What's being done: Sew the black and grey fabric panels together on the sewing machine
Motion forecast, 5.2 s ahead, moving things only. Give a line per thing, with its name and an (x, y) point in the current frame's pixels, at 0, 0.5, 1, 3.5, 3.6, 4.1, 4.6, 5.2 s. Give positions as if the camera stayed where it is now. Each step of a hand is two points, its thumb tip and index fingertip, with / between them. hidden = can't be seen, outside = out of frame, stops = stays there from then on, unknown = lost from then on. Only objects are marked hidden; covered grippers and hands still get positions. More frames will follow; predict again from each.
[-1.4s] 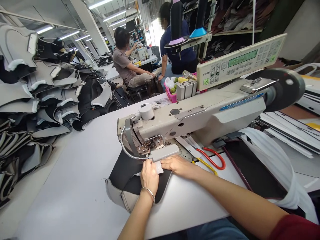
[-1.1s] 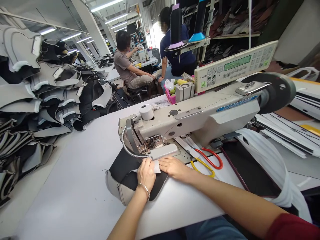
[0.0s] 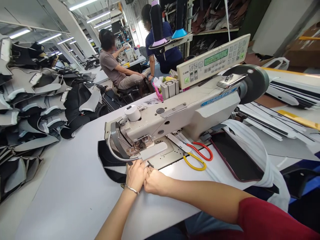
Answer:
black and grey curved fabric panel: (113, 163) (113, 157) (115, 165) (112, 210) (112, 210) (112, 210) (92, 203) (101, 181)
long white fabric tape: (258, 148) (258, 148) (258, 148) (283, 169) (276, 167) (263, 162) (258, 152) (255, 142)
right hand: (145, 179)/(145, 178) (144, 178)/(142, 175) (144, 190)/(141, 183) (194, 191)/(197, 186) (186, 224)/(184, 217) outside (145, 180)/(144, 179) (147, 171)/(146, 169)

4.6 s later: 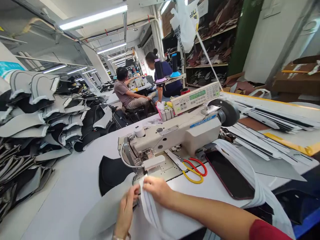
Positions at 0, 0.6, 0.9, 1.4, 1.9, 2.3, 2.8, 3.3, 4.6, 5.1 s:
black and grey curved fabric panel: (114, 185) (115, 181) (118, 185) (116, 185) (117, 184) (116, 184) (116, 184) (117, 187) (118, 191) (117, 187)
long white fabric tape: (246, 170) (245, 161) (242, 162) (244, 161) (245, 162) (244, 161) (241, 160) (243, 162) (235, 159) (236, 158)
left hand: (140, 190)/(142, 187) (136, 190)/(140, 181) (140, 190)/(142, 180) (138, 193)/(143, 180) (140, 194)/(145, 181) (140, 193)/(145, 181) (137, 192)/(143, 180) (141, 193)/(146, 182) (145, 197)/(145, 180) (145, 191)/(144, 178)
right hand: (147, 192)/(145, 192) (148, 186)/(147, 184) (149, 187)/(146, 185) (148, 187)/(146, 185) (150, 186)/(148, 184) (150, 187)/(147, 183) (152, 188)/(146, 183) (151, 188)/(146, 182) (149, 183)/(146, 184) (151, 185)/(147, 186)

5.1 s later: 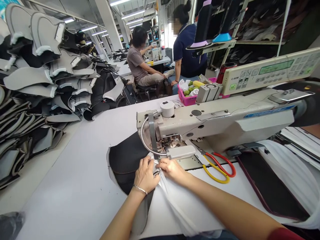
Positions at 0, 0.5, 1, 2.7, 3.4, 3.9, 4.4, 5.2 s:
black and grey curved fabric panel: (128, 167) (132, 164) (132, 164) (136, 159) stops
long white fabric tape: (298, 170) (303, 171) (307, 172) outside (312, 178) (291, 160) (300, 168) (304, 179)
scissors with red and yellow handles: (207, 161) (207, 161) (207, 161) (208, 159) (236, 192) (179, 169) (179, 172) (211, 160)
left hand: (156, 174)/(155, 161) (159, 169)/(159, 158) (159, 169)/(161, 160) (163, 168)/(164, 169) (162, 170)/(162, 170) (158, 167)/(160, 168) (161, 179)/(165, 182) (162, 177)/(166, 173)

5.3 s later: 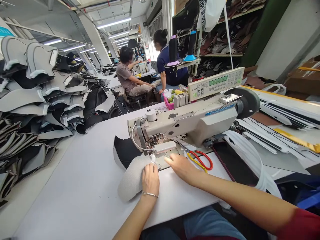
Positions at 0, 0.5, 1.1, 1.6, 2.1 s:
black and grey curved fabric panel: (132, 163) (129, 162) (130, 162) (130, 162) (128, 152)
left hand: (153, 172)/(156, 166) (148, 166)/(149, 163) (149, 170)/(154, 168) (153, 173)/(158, 171) (147, 161)/(151, 162)
right hand: (176, 163)/(168, 163) (158, 165)/(157, 163) (159, 165)/(157, 166) (159, 166)/(154, 168) (158, 164)/(151, 159)

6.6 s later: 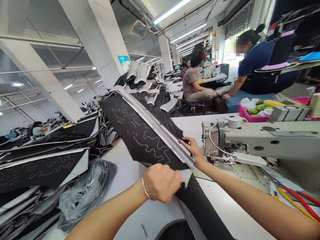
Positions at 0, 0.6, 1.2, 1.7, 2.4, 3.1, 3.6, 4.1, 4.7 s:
large black panel with squiggle pattern and grey trim: (155, 143) (159, 163) (162, 158) (184, 169) (185, 170) (184, 166) (185, 165) (185, 165) (188, 164)
left hand: (183, 181)/(179, 173) (170, 175)/(171, 173) (177, 151)/(180, 152) (206, 178)/(212, 180) (205, 174)/(211, 172) (203, 172)/(210, 174) (204, 172)/(212, 174) (205, 171)/(212, 173) (209, 168)/(216, 169)

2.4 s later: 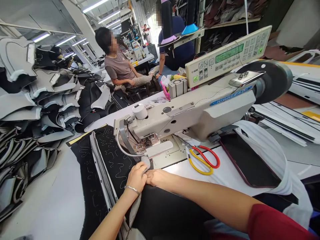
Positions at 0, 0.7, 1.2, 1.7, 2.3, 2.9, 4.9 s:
large black panel with squiggle pattern and grey trim: (120, 187) (119, 181) (119, 179) (120, 179) (122, 177) (122, 177) (112, 151)
left hand: (141, 174)/(148, 167) (141, 173)/(148, 168) (141, 172)/(149, 167) (141, 171)/(149, 167) (144, 165)/(151, 161) (145, 164)/(152, 160) (139, 165)/(140, 161)
right hand: (148, 185)/(148, 186) (149, 179)/(151, 183) (150, 179)/(151, 182) (150, 178)/(152, 182) (151, 173)/(154, 177) (152, 171)/(155, 175) outside

